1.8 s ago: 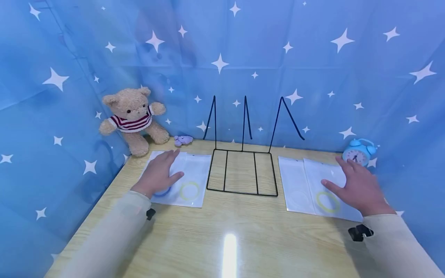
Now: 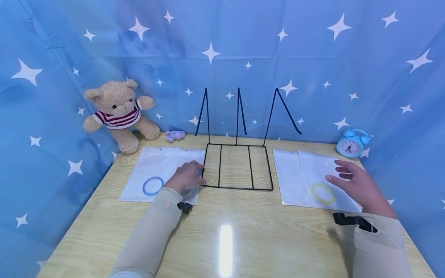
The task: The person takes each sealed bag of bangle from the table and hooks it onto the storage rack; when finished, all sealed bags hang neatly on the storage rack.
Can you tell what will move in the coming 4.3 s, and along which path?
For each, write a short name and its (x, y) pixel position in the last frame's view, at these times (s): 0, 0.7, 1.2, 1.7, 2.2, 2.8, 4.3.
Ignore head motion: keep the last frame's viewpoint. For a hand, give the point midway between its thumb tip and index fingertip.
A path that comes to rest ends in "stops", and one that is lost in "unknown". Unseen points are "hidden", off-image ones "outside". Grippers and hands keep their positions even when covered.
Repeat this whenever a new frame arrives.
sealed bag with yellow bangle: (327, 181) (327, 181) (327, 181) (326, 181) (325, 180) (323, 166) (315, 163)
right hand: (336, 168) (350, 182) (352, 189) (354, 186) (350, 184) (350, 171) (343, 171)

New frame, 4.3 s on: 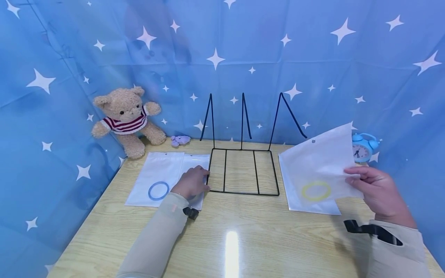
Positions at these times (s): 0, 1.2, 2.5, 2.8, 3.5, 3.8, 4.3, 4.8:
sealed bag with yellow bangle: (321, 166) (315, 163) (302, 159) (299, 158) (297, 158) (297, 159) (295, 156) (294, 148)
right hand: (350, 175) (346, 172) (329, 174) (326, 176) (315, 186) (313, 185) (313, 184) (315, 178)

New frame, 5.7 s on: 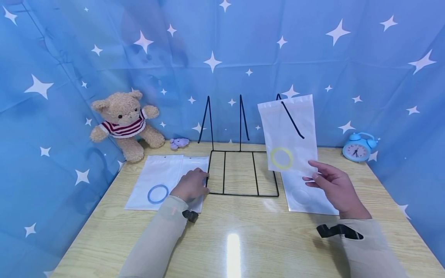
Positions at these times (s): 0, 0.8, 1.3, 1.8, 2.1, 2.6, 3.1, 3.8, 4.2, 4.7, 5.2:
sealed bag with yellow bangle: (289, 134) (288, 129) (281, 123) stops
sealed bag with white bangle: (305, 186) (305, 186) (305, 186) (305, 186) (305, 186) (305, 186) (305, 186) (307, 181) (303, 180) (306, 175) (315, 160)
right hand: (316, 167) (310, 168) (312, 168) (322, 168) (328, 180) (331, 193) (330, 199) (328, 201) (328, 199) (333, 190) (338, 176)

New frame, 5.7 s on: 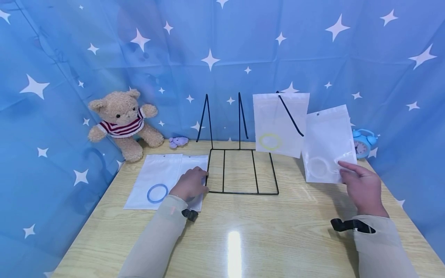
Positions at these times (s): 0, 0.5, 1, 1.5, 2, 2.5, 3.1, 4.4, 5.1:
sealed bag with white bangle: (329, 146) (341, 138) (346, 136) (329, 143) (301, 153) (280, 166) (275, 166) (270, 156) (265, 151)
right hand: (347, 166) (359, 162) (364, 162) (354, 166) (331, 173) (318, 183) (320, 187) (301, 180) (298, 179)

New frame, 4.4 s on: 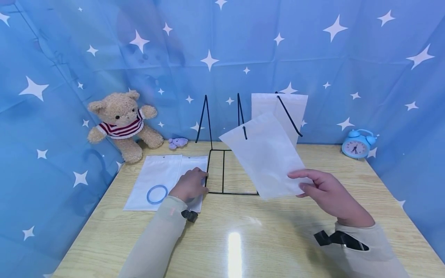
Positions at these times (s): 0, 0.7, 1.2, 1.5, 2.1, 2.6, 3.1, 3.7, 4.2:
sealed bag with white bangle: (268, 156) (264, 151) (261, 140) (259, 137) (257, 130) (244, 127) stops
left hand: (213, 183) (213, 183) (214, 183) (214, 183) (214, 183) (214, 183) (214, 183) (205, 173) (156, 166)
right hand: (300, 180) (297, 179) (293, 173) (291, 172) (286, 174) (287, 171) (284, 185) (281, 186) (281, 188)

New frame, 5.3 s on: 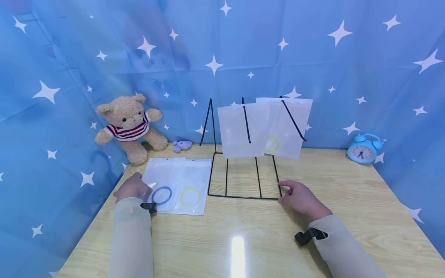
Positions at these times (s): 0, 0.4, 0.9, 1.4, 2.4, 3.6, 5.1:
sealed bag with blue bangle: (161, 183) (161, 182) (164, 178) (171, 164) (179, 164) (188, 157) (199, 132)
left hand: (149, 184) (145, 178) (152, 174) (159, 161) (159, 156) (168, 151) (182, 147)

